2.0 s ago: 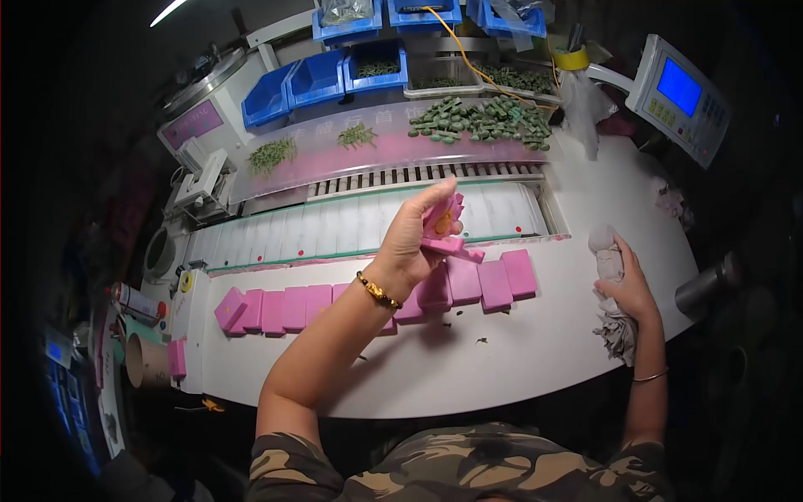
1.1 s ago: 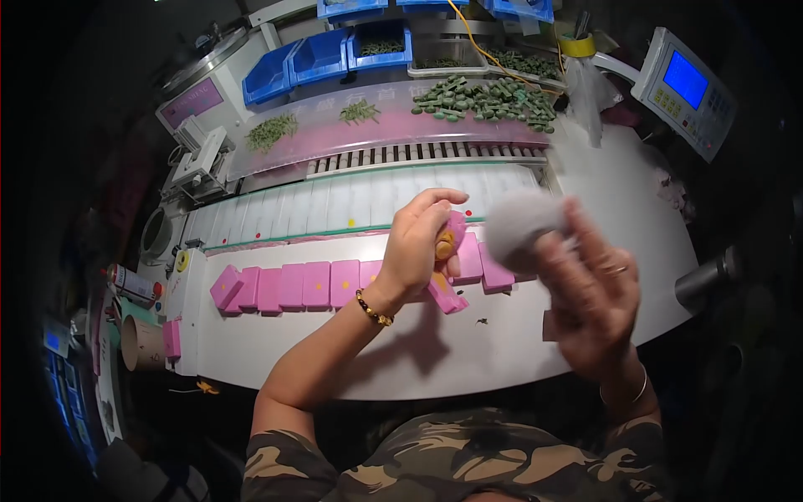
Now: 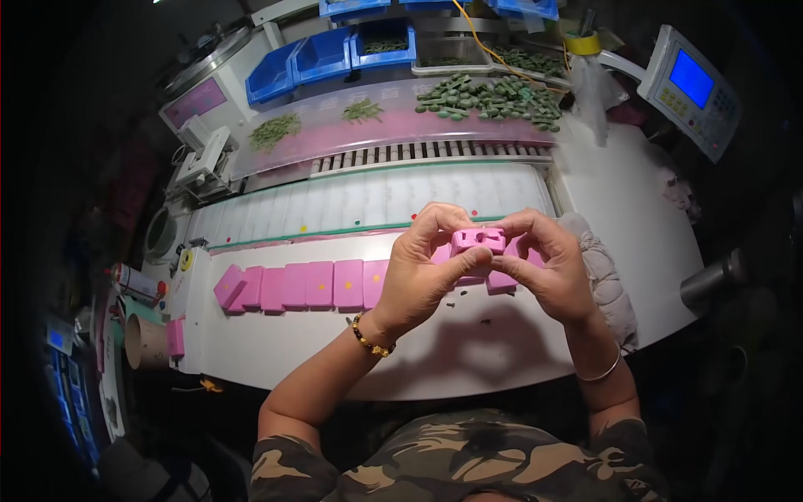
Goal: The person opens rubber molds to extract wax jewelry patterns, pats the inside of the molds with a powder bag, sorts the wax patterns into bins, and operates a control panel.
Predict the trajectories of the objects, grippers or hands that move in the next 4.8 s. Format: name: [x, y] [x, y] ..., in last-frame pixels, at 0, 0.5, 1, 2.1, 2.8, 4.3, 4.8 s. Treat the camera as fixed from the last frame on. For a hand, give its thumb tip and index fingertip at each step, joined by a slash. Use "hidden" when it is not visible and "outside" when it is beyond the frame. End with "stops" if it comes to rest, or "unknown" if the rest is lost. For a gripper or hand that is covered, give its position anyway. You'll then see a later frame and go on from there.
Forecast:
pink rubber mold with orange cavity: [478, 242] [477, 274] [353, 193] [197, 221] stops
pink rubber mold with dark dot: hidden hidden [524, 254] [481, 248] [457, 242] [330, 264] [321, 267]
plain pink rubber mold: [501, 279] [501, 279] [501, 279] hidden hidden [501, 255] [497, 249]
left hand: [486, 252]/[471, 236] [470, 293]/[477, 252] [374, 201]/[350, 189] [486, 285]/[498, 213] [446, 205]/[448, 197] [326, 271]/[315, 270] [305, 280]/[287, 262]
right hand: [495, 261]/[494, 232] [514, 272]/[508, 244] [541, 263]/[542, 216] [475, 272]/[488, 223] [458, 283]/[471, 250] [501, 278]/[501, 229] [436, 291]/[421, 235]

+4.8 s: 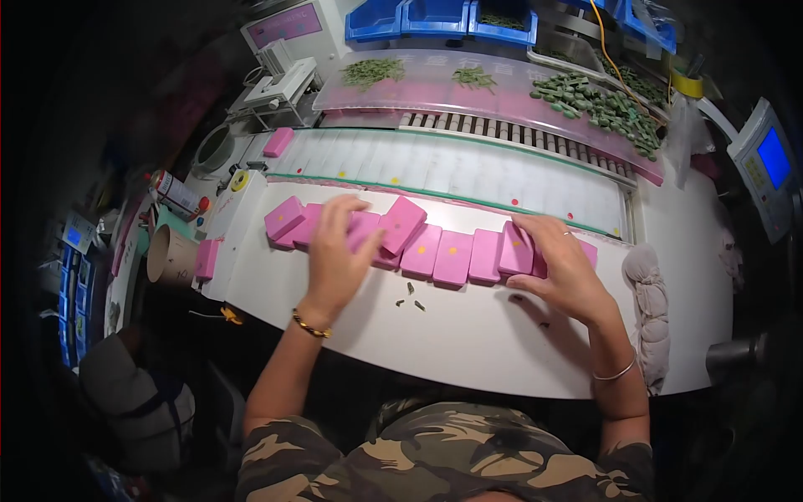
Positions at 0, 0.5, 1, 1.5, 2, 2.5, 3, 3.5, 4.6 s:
pink rubber mold with yellow dot: [517, 248] [546, 239] [551, 245] [552, 244] [577, 233] [580, 229] [547, 252] stops
pink rubber mold with blue side mark: [335, 232] [332, 233] [335, 190] [430, 210] [465, 244] [443, 237] [450, 234] [445, 239] [445, 238]
pink rubber mold with blue cavity: [284, 218] [284, 218] [284, 218] [284, 218] [284, 218] [284, 218] [284, 218] [284, 218] [267, 214]
left hand: [379, 233]/[366, 210] [331, 260]/[331, 202] [345, 223]/[332, 161] [431, 262]/[432, 168] [461, 285]/[469, 203] [433, 260]/[457, 207] [435, 264]/[451, 189] [442, 276]/[451, 203] [273, 224]/[264, 197]
right hand: [515, 283]/[518, 222] [541, 271]/[553, 202] [549, 275]/[562, 210] [553, 276]/[562, 211] [588, 274]/[583, 193] [577, 262]/[586, 196] [544, 277]/[554, 222] [536, 280]/[545, 228] [554, 257]/[559, 219]

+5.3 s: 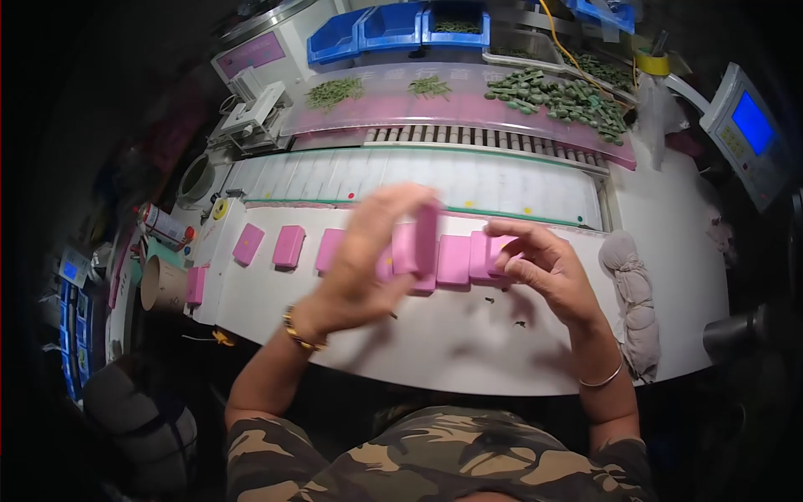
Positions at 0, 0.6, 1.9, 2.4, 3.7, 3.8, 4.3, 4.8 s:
pink rubber mold with blue cavity: [420, 241] [532, 239] [488, 257] [485, 260] [490, 280] [490, 279] [504, 272] [495, 275]
green wax ring pattern: hidden hidden [481, 250] [481, 253] [515, 222] stops
left hand: [411, 265]/[434, 198] [517, 276]/[535, 194] [478, 206]/[482, 217] [474, 209]/[478, 207] [509, 239]/[514, 249] [511, 240]/[514, 249] [507, 245]/[508, 239] [511, 246]/[506, 249]
right hand: [505, 264]/[499, 231] [538, 268]/[532, 219] [494, 261]/[501, 246] [503, 255]/[502, 247] [525, 257]/[530, 247] [526, 258]/[531, 249] [522, 258]/[526, 254] [543, 236]/[537, 221]

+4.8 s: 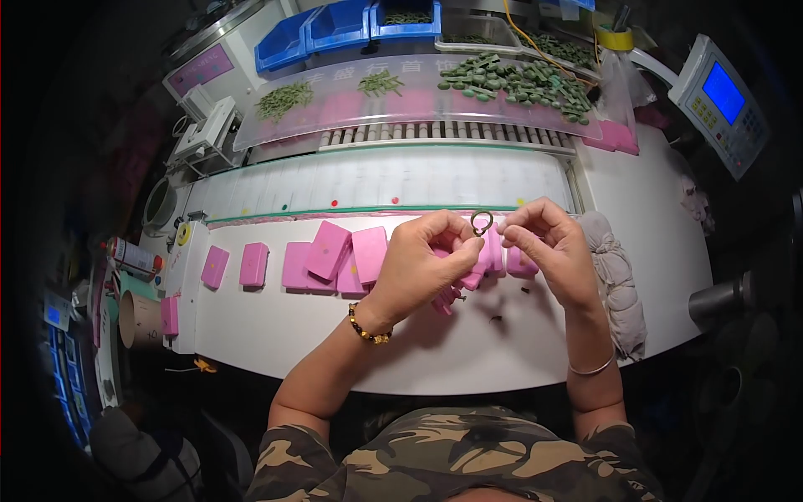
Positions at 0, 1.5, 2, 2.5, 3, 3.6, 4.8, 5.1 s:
cloth powder bag: [615, 281] [615, 281] [615, 281] [605, 277] [523, 259] [551, 223] [611, 287] [611, 287]
pink rubber mold with blue cavity: [462, 279] [505, 206] [478, 202] [484, 230] [479, 250] [460, 238] [511, 287] [516, 282]
left hand: [477, 244]/[472, 247] [508, 145]/[514, 170] [465, 138]/[496, 176] [474, 182]/[496, 202] [478, 199]/[494, 198] [447, 185]/[479, 198] [482, 232]/[503, 240] [506, 266]/[501, 246]
right hand: [510, 230]/[503, 214] [491, 253]/[501, 220] [492, 272]/[473, 241] [598, 280]/[604, 224] [552, 291]/[519, 256] [564, 273]/[546, 220] [501, 270]/[501, 241] [512, 270]/[523, 255]

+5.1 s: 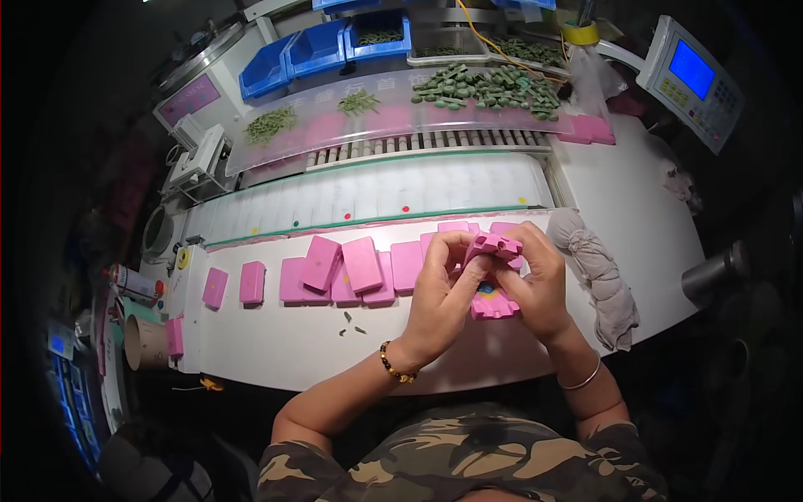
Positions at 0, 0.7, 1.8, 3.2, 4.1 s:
pink rubber mold with blue cavity: [494, 274] [493, 254] [486, 268] [255, 175] [255, 175]
left hand: [482, 259]/[477, 241] [470, 254]/[473, 239] [466, 279]/[468, 256] [347, 131]/[340, 128] [449, 60]/[446, 65]
right hand: [490, 263]/[498, 248] [494, 259]/[494, 234] [479, 292]/[486, 255] [677, 393]/outside [667, 218]/[615, 251]

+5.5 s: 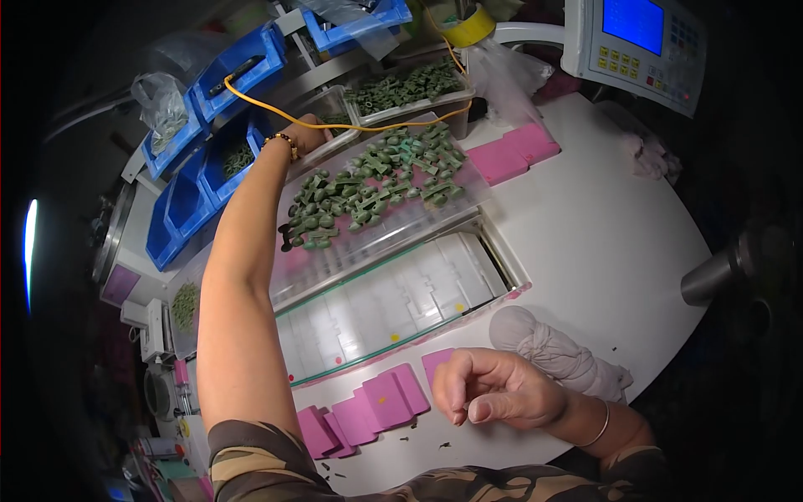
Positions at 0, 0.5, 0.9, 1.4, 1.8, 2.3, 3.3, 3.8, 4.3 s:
left hand: [327, 142]/[327, 144] [313, 112]/[312, 111] [331, 152]/[332, 155] [331, 143]/[332, 146] [320, 138]/[322, 139] [323, 129]/[324, 128] [314, 140]/[317, 137] [315, 147]/[312, 141] [324, 155]/[320, 153]

